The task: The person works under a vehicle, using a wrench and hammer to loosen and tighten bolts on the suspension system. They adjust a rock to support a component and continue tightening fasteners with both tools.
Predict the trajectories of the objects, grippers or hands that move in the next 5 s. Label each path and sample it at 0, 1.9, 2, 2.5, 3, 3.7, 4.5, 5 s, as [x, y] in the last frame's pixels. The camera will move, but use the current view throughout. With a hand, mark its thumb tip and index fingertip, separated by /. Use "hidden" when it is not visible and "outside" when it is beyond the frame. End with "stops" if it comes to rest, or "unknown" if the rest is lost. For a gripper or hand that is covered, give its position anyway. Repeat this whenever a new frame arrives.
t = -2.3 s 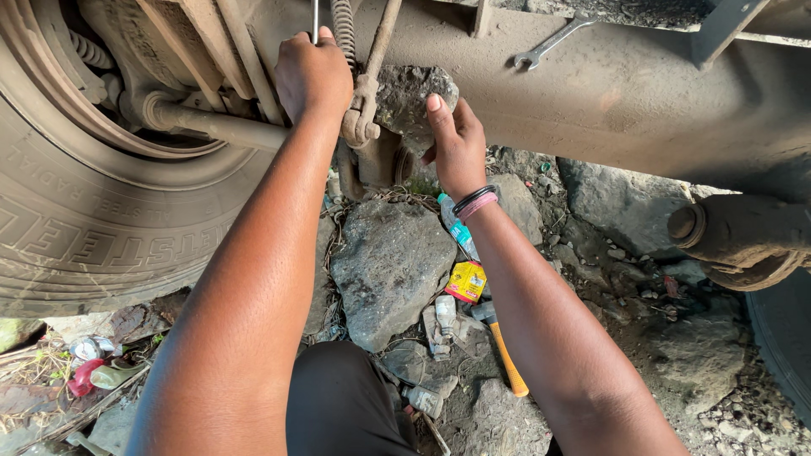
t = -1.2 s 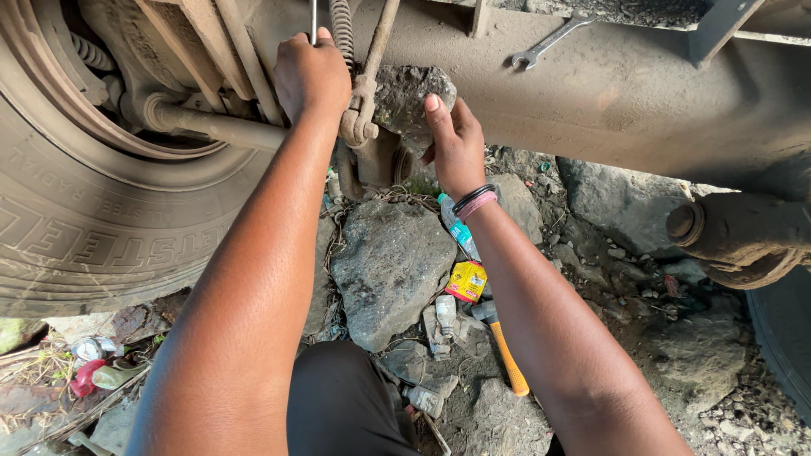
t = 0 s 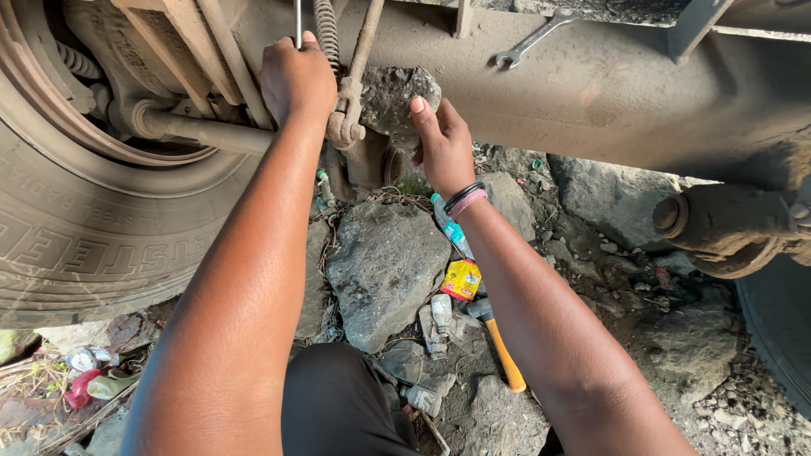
hammer with orange handle: [498, 342] [498, 342] [498, 342] [498, 326] [477, 296] [647, 74] [618, 75] [618, 75]
long steel ring wrench: [298, 28] hidden hidden hidden hidden [312, 3] [330, 12] [394, 56]
right hand: [418, 100]/[422, 125] [504, 148]/[503, 145] [474, 206]/[484, 205] [488, 364]/[497, 357] [472, 309]/[474, 305] [640, 124]/[636, 110] [490, 21]/[502, 25] [497, 55]/[495, 19]

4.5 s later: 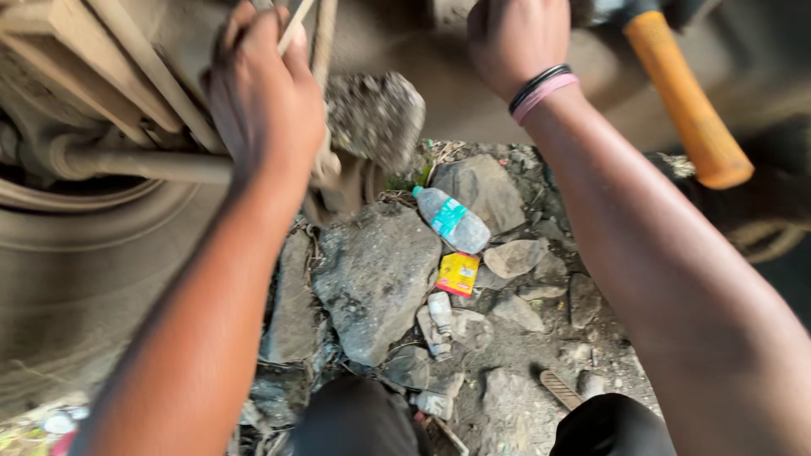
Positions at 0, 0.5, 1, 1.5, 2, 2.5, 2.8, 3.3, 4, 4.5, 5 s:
long steel ring wrench: [295, 23] [374, 62] [336, 78] [238, 66] outside outside outside outside outside outside outside
left hand: [295, 39]/[286, 34] [338, 96]/[333, 75] [326, 72]/[321, 68] [249, 59]/[248, 75] outside outside [344, 3]/[353, 28] outside/[385, 27] [379, 4]/[386, 34] [360, 36]/[363, 55] [370, 41]/[371, 59]
right hand: [480, 13]/[493, 16] [489, 50]/[485, 8] [482, 43]/outside [454, 69]/[452, 28] [394, 11]/[383, 19] [383, 25]/[379, 38] outside outside outside outside outside

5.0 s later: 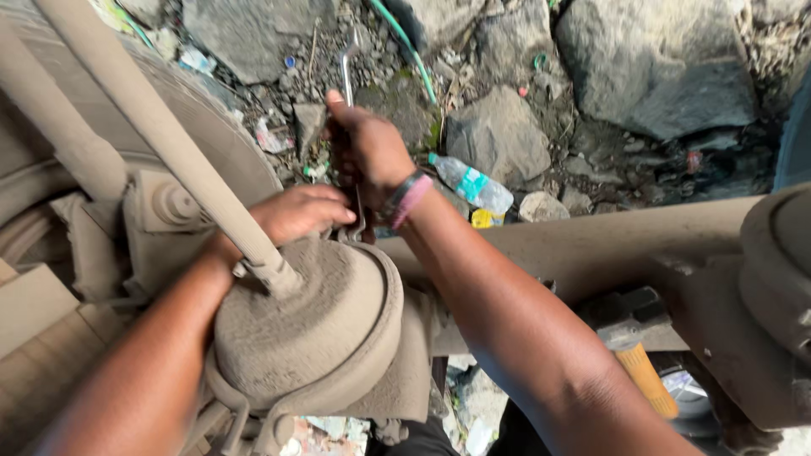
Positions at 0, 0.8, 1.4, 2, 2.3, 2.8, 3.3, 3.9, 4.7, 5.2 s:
long steel ring wrench: [351, 133] [362, 167] [349, 168] [356, 187] [348, 178] [331, 187] [347, 172] [344, 151] [335, 164] [328, 166]
left hand: [348, 215]/[356, 221] [354, 242]/[375, 247] [349, 247]/[366, 247] [349, 251]/[362, 245] [354, 242]/[364, 239] [339, 237]/[363, 238] [348, 230]/[366, 229] [345, 199]/[365, 201] [336, 223]/[356, 224] [331, 222]/[355, 225]
right hand: [332, 89]/[332, 134] [371, 12]/[327, 41] [336, 52]/[321, 56] [277, 58]/[308, 94] [309, 56]/[303, 71] [283, 45]/[282, 123] [316, 11]/[322, 81] [332, 15]/[325, 73] outside/[329, 4] outside

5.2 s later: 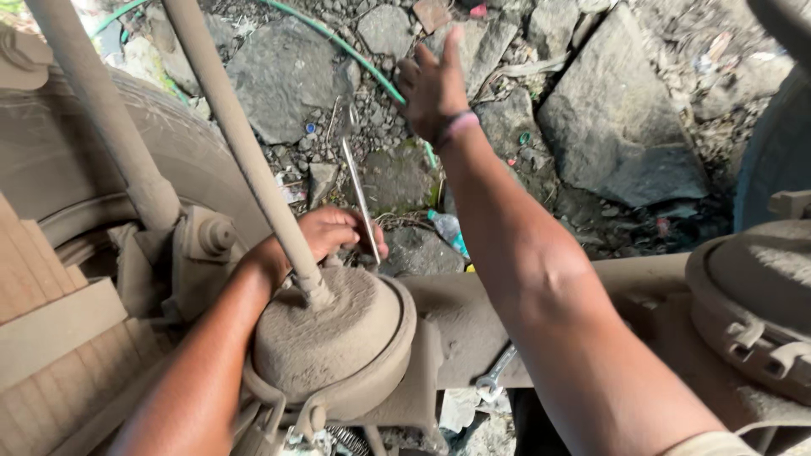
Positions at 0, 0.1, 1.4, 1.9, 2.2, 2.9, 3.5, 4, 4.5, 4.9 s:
long steel ring wrench: [357, 190] [359, 195] [377, 187] [379, 188] [373, 193] [386, 179] [390, 180] [389, 176] [367, 189] [365, 213]
left hand: [355, 240]/[376, 244] [361, 239]/[380, 243] [374, 222]/[386, 229] [374, 234]/[382, 237] [374, 234]/[395, 238] [381, 229]/[392, 232] [380, 219]/[400, 217] [381, 224]/[391, 227] [360, 219]/[383, 220] [371, 245]/[388, 244]
right hand: [466, 21]/[414, 34] [359, 56]/[318, 65] [362, 77]/[374, 108] [407, 29]/[309, 39] [402, 48]/[343, 56] [379, 74]/[388, 101] [377, 78]/[389, 103] [402, 42]/[316, 53] [338, 85]/[301, 94] [317, 106]/[326, 156]

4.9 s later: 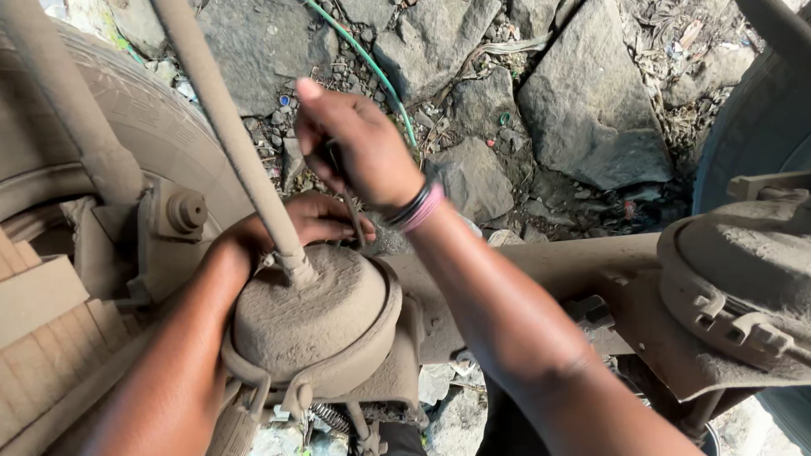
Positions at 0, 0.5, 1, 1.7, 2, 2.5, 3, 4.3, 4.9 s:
long steel ring wrench: [351, 205] [356, 184] [367, 182] [361, 185] [368, 187] [382, 190] [376, 173] hidden [381, 177]
left hand: [353, 238]/[370, 237] [359, 235]/[369, 236] [355, 228]/[362, 220] [350, 227]/[370, 231] [326, 212]/[338, 216] [245, 195]/[277, 178] [215, 285]/[222, 255] [262, 295]/[273, 258] [259, 298]/[267, 255]
right hand: [307, 86]/[314, 142] [329, 54]/[341, 102] [362, 84]/[378, 109] [346, 67]/[360, 101] [331, 189]/[358, 229] [380, 82]/[381, 129] [374, 65]/[385, 96] [359, 181]/[370, 221] [378, 65]/[386, 99]

